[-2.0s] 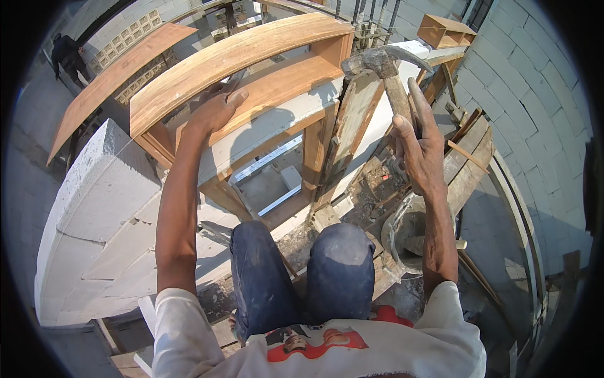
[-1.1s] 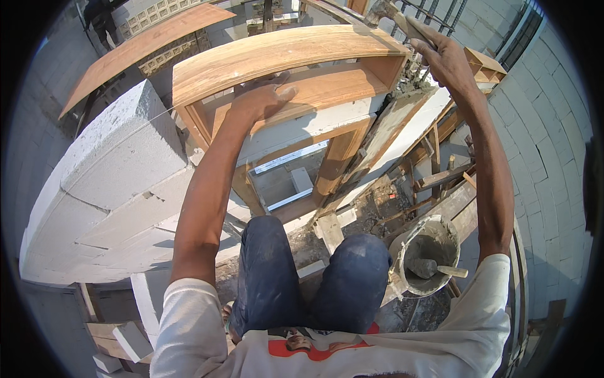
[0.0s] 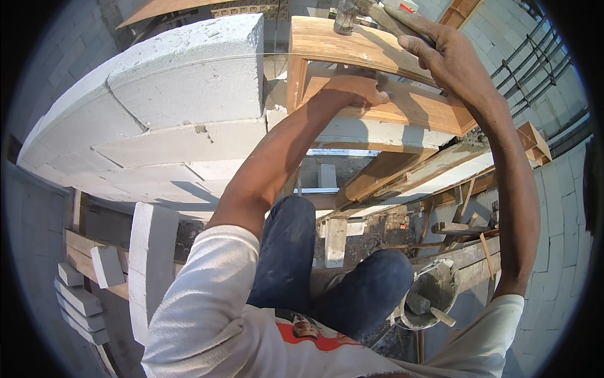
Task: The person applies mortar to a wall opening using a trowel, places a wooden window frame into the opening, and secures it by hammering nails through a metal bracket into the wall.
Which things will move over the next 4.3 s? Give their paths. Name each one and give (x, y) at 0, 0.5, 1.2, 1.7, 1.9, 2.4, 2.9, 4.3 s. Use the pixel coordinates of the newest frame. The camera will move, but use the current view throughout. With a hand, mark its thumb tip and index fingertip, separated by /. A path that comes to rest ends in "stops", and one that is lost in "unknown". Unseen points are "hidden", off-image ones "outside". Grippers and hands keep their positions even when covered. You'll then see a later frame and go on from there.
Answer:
claw hammer with wooden handle: (389, 21) (359, 24) (528, 91) (512, 105) (517, 102) (511, 101) (515, 110) (513, 105)
left hand: (388, 101)/(372, 92) (390, 104)/(379, 81) (395, 107)/(386, 88) (411, 128)/(413, 94) stops
right hand: (406, 36)/(396, 8) (385, 36)/(372, 9) (515, 89)/(515, 73) (508, 115)/(514, 102) (510, 111)/(515, 98) (510, 114)/(513, 95) (512, 121)/(513, 109) (510, 113)/(513, 97)

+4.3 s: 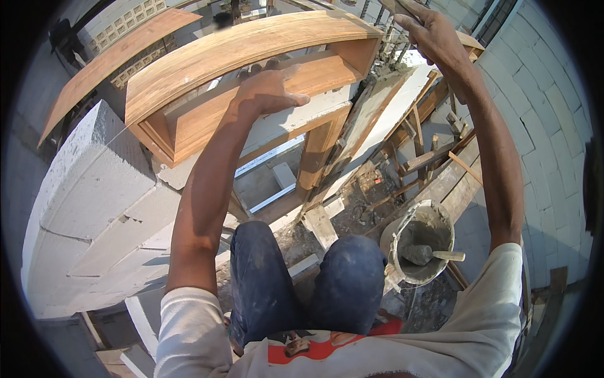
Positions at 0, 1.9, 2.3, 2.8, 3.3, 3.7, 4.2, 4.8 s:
claw hammer with wooden handle: (400, 11) (171, 39) (157, 51) (199, 30) (303, 4) (367, 67) (331, 94) (324, 74)
left hand: (304, 101)/(294, 65) (308, 101)/(297, 74) (310, 102)/(295, 74) (310, 101)/(296, 70) (309, 102)/(292, 81) (286, 75)/(279, 70) (266, 75)/(266, 61) (260, 55)/(257, 40)
right hand: (400, 21)/(396, 4) (191, 42)/(187, 17) (162, 60)/(158, 29) (221, 35)/(210, 3) (314, 24)/outside (362, 93)/(375, 56) (327, 94)/(325, 77) (320, 79)/(319, 59)

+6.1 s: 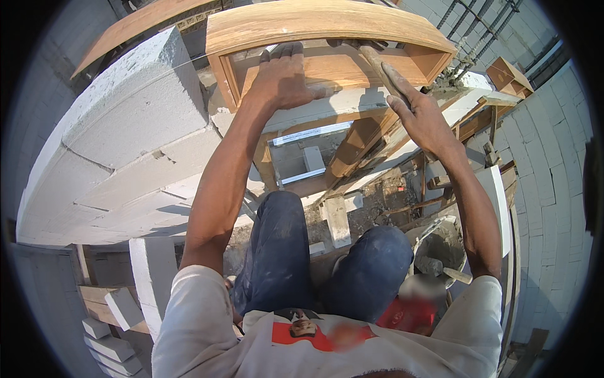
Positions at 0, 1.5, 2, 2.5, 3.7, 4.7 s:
claw hammer with wooden handle: (379, 68) (368, 77) (399, 78) (406, 77) (389, 129) (386, 122)
left hand: (326, 91)/(294, 51) (325, 93)/(290, 52) (323, 96)/(295, 64) (318, 91)/(292, 63) (350, 92)/(340, 53) (351, 89)/(340, 51)
right hand: (391, 101)/(388, 70) (389, 107)/(385, 77) (416, 101)/(413, 74) (415, 102)/(416, 78) (371, 131)/(375, 129) (373, 127)/(377, 126)

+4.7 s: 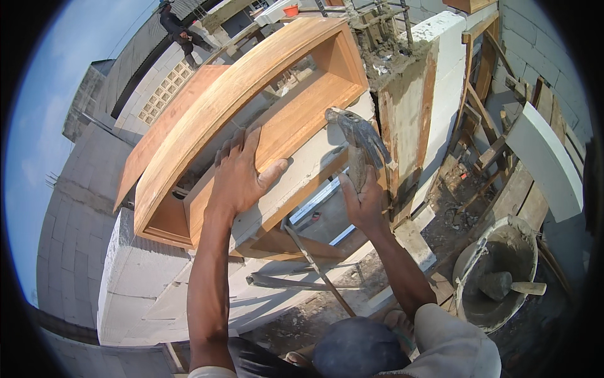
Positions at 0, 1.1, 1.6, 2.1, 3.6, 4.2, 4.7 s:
claw hammer with wooden handle: (358, 163) (334, 106) (335, 109) (337, 113) (246, 201) (213, 202) (210, 197)
left hand: (283, 163)/(256, 128) (290, 158)/(258, 129) (293, 156)/(260, 128) (294, 156)/(261, 128) (187, 224)/(175, 218) (188, 226)/(180, 222) (189, 225)/(187, 225)
right hand: (344, 179)/(351, 173) (356, 126)/(344, 97) (361, 130)/(341, 95) (365, 131)/(342, 99) (276, 216)/(246, 196) (237, 216)/(211, 193) (234, 211)/(209, 191)

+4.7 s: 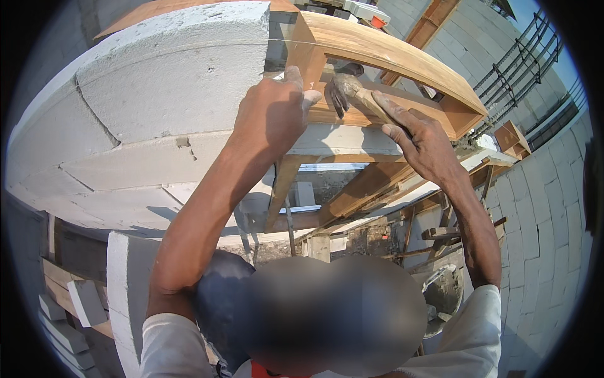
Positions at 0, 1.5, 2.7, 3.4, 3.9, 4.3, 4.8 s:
claw hammer with wooden handle: (370, 102) (430, 11) (521, 125) (504, 111) (511, 109) (504, 110) (494, 72)
left hand: (312, 97)/(297, 94) (326, 87)/(300, 73) (345, 126)/(314, 121) (419, 137)/(422, 109) (414, 134)/(419, 108) (415, 135)/(418, 107) (431, 128)/(419, 101)
right hand: (385, 132)/(377, 99) (452, 22)/outside (527, 129)/(527, 111) (505, 117)/(506, 98) (507, 112)/(508, 95) (507, 120)/(507, 104) (500, 91)/(497, 71)

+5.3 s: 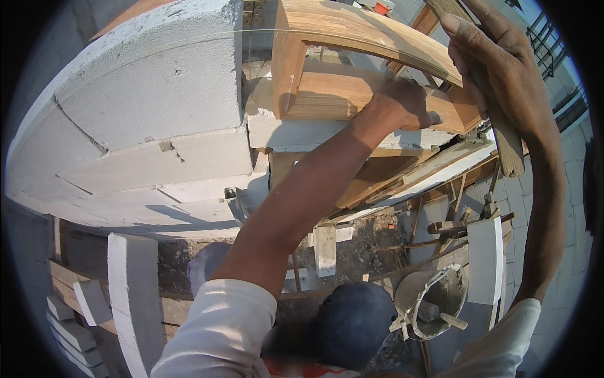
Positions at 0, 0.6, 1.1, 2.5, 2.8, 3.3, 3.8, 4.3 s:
claw hammer with wooden handle: (458, 24) (418, 259) (380, 305) stops
long metal straightedge: (236, 206) (236, 206) (236, 206) (271, 178) (239, 166) (243, 155) (241, 150) (238, 156)
left hand: (439, 120)/(424, 94) (401, 177)/(418, 161) (219, 237)/(214, 224) (309, 178)/(269, 158) (270, 232)/(242, 200) (279, 210)/(258, 199) (283, 201)/(272, 192) (280, 202)/(268, 207)
right hand: (452, 35)/outside (397, 266)/(398, 258) (373, 315)/(381, 310) (265, 224)/(278, 210) (263, 212)/(275, 198) (264, 196)/(277, 185) (277, 191)/(283, 185) (281, 234)/(283, 223)

